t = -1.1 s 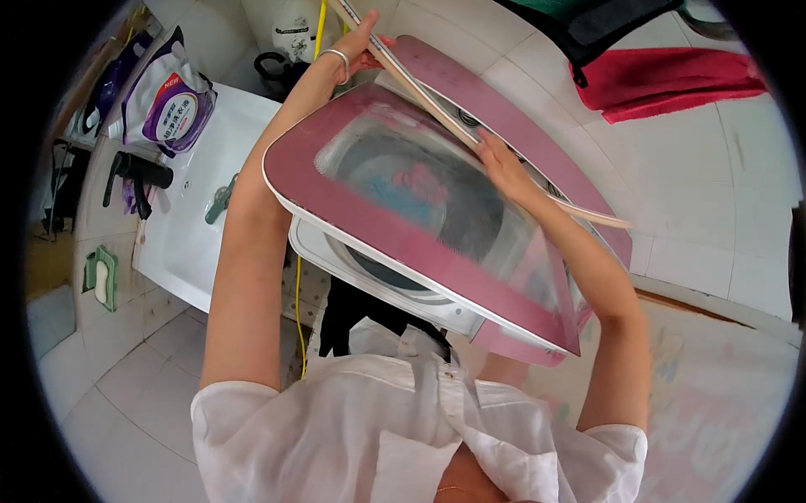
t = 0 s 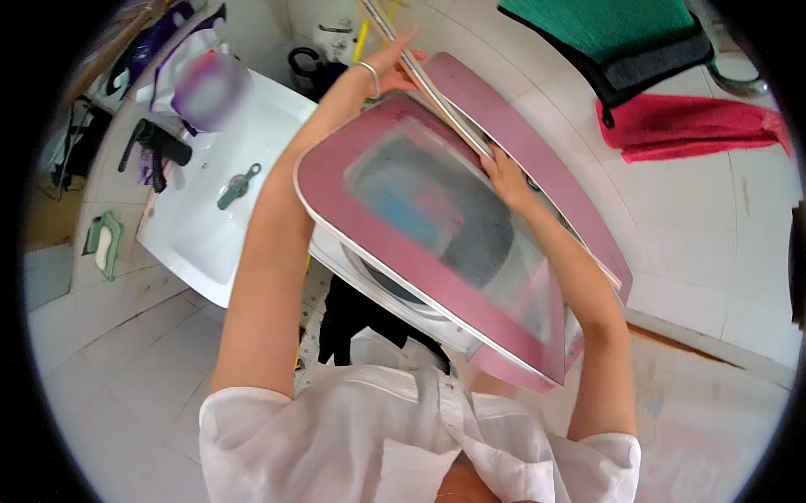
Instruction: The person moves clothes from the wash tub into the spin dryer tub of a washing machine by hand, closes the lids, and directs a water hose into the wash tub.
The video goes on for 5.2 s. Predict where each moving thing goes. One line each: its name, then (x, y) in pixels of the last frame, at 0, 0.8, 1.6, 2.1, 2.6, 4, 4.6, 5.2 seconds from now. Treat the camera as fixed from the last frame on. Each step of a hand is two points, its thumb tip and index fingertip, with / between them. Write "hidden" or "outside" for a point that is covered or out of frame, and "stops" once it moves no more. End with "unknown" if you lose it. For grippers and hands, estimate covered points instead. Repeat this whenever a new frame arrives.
beige water hose: (460, 128) (479, 144) (434, 82) (434, 82) (453, 80) (168, 317) (352, 314) (346, 325)
pink wash tub lid with clear window: (435, 226) (455, 198) (539, 97) (544, 97) (567, 129) (587, 246) stops
left hand: (413, 29)/(425, 59) (436, 68)/(430, 55) (375, 91)/(371, 70) (382, 100)/(369, 81) (407, 9)/(413, 14) unknown
right hand: (489, 156)/(492, 143) (566, 300)/(566, 255) (637, 132)/(664, 148) (636, 130)/(665, 150) (647, 143)/(674, 153) (311, 295)/(301, 264) (430, 330)/(440, 307) (506, 343)/(519, 332)

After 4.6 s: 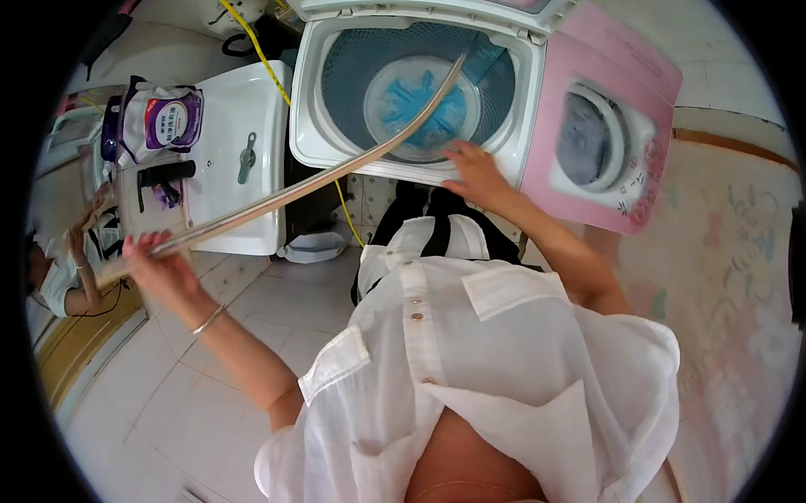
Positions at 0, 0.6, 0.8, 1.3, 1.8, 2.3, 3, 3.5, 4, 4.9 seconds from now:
beige water hose: (309, 185) (326, 202) (321, 226) (319, 238) (359, 232) (334, 237) (316, 212) (348, 228) (355, 225) (356, 223)
left hand: (130, 243)/(134, 235) (211, 193)/(211, 193) (207, 216)/(208, 215) (207, 231)/(207, 229) (234, 229)/(232, 228) (198, 244)/(198, 244) (196, 199)/(201, 209) (243, 207)/(246, 215) stops
right hand: (450, 182)/(448, 152) (547, 168)/(556, 149) (543, 168)/(552, 148) (542, 168)/(551, 149) (534, 168)/(542, 146) (417, 189)/(396, 152) (391, 181)/(397, 158) (399, 177)/(407, 162) (392, 179)/(410, 165) (400, 178)/(411, 165)

